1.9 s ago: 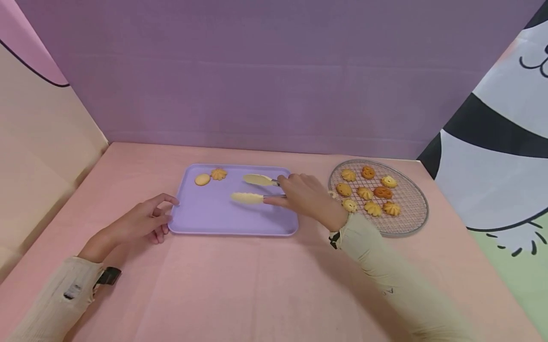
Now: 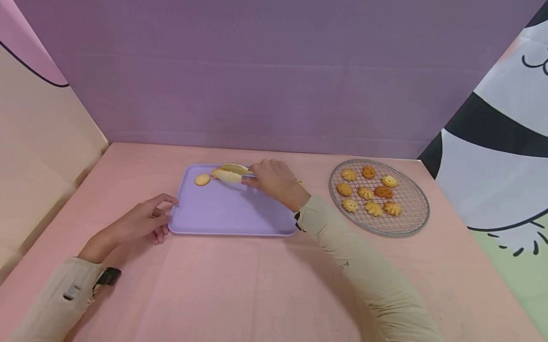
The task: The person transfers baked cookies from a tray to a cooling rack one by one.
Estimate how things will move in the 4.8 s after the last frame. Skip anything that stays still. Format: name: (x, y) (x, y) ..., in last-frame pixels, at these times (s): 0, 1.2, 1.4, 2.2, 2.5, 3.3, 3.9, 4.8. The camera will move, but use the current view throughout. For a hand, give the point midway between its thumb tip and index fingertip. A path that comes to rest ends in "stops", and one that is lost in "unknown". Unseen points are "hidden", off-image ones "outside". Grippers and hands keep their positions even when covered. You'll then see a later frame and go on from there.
metal tongs with cream tips: (243, 178) (275, 179) (281, 182) (302, 196) (314, 200) (364, 211) (397, 209) (426, 208)
golden swirl cookie: (216, 174) (241, 171) (245, 172) (262, 181) (275, 184) (325, 188) (358, 182) (391, 180)
right hand: (262, 182) (292, 184) (298, 187) (317, 196) (329, 200) (376, 214) (406, 213) (435, 214)

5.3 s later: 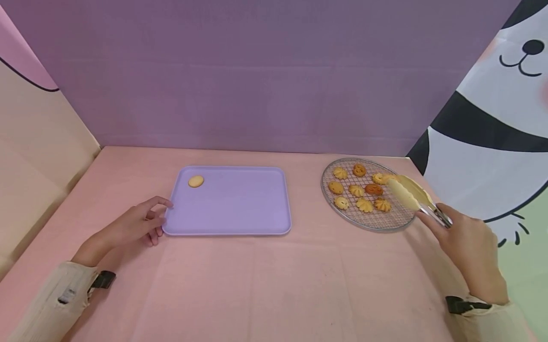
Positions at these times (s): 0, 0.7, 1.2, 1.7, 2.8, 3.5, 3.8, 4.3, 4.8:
metal tongs with cream tips: (423, 205) (428, 207) (429, 213) (427, 214) (384, 218) (342, 223) (318, 219) (283, 211) (252, 207)
golden swirl cookie: (390, 180) (394, 185) (395, 193) (394, 196) stops
right hand: (431, 210) (438, 214) (438, 219) (437, 218) (403, 216) (360, 209) (335, 205) (302, 198) (274, 199)

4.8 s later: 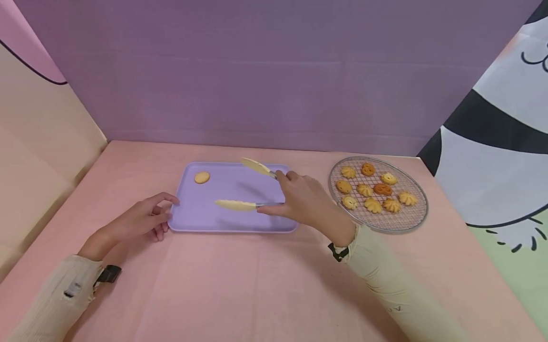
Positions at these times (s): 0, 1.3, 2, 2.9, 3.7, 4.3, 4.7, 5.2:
metal tongs with cream tips: (259, 204) (229, 190) (222, 181) (226, 181) (240, 189) (260, 193) (276, 192) (297, 197)
pale smooth round cookie: (202, 177) (202, 177) (201, 176) (205, 175) (212, 179) (228, 180) (245, 178) (265, 179)
right hand: (281, 196) (251, 189) (243, 185) (247, 185) (258, 189) (277, 193) (292, 194) (313, 200)

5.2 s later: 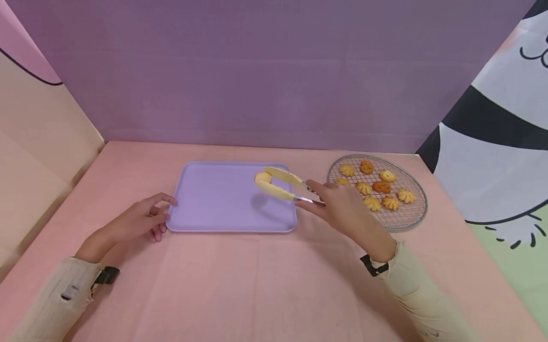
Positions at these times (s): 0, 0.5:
metal tongs with cream tips: (295, 196) (319, 193)
pale smooth round cookie: (263, 178) (284, 171)
right hand: (312, 198) (333, 193)

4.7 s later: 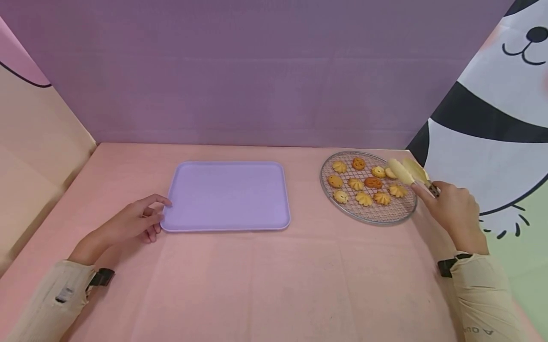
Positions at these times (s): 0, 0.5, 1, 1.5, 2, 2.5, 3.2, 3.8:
metal tongs with cream tips: (418, 181) (397, 185) (370, 187) (340, 202) (324, 234) (320, 247) (321, 253) (322, 254)
right hand: (427, 187) (414, 188) (389, 183) (359, 191) (337, 216) (334, 226) (335, 235) (336, 236)

